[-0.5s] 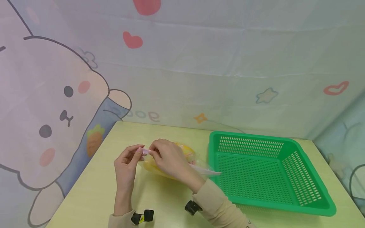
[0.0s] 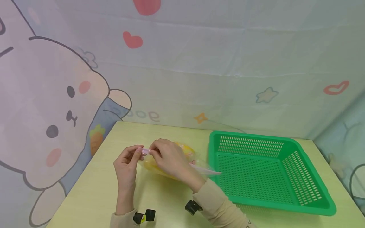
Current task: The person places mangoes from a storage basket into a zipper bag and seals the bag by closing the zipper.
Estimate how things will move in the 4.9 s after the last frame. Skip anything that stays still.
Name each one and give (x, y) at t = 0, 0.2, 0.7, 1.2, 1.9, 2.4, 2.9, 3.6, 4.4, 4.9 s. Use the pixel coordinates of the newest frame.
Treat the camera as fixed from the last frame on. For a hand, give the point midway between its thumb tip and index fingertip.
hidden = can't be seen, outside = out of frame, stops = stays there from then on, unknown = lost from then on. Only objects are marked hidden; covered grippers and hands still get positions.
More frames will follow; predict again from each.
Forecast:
right hand: (151, 150) (151, 150) (152, 150) (153, 150) (155, 150) (157, 151) (158, 151) (162, 152) (166, 153) (167, 153)

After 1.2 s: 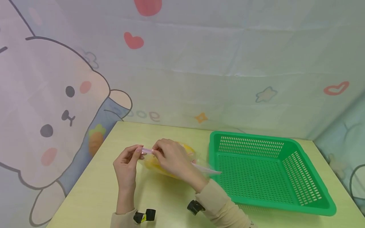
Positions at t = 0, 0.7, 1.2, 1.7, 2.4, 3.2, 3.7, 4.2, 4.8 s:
right hand: (154, 150) (156, 150) (157, 151) (159, 151) (162, 152) (167, 153) (168, 153) (170, 154) (172, 154)

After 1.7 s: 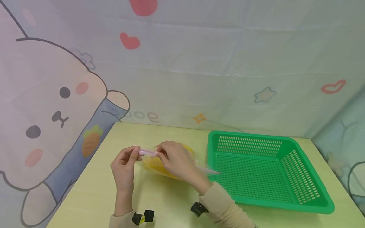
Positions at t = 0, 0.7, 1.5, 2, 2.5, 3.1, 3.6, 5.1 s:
right hand: (157, 152) (160, 153) (165, 153) (166, 154) (168, 155) (170, 155) (172, 155) (177, 156)

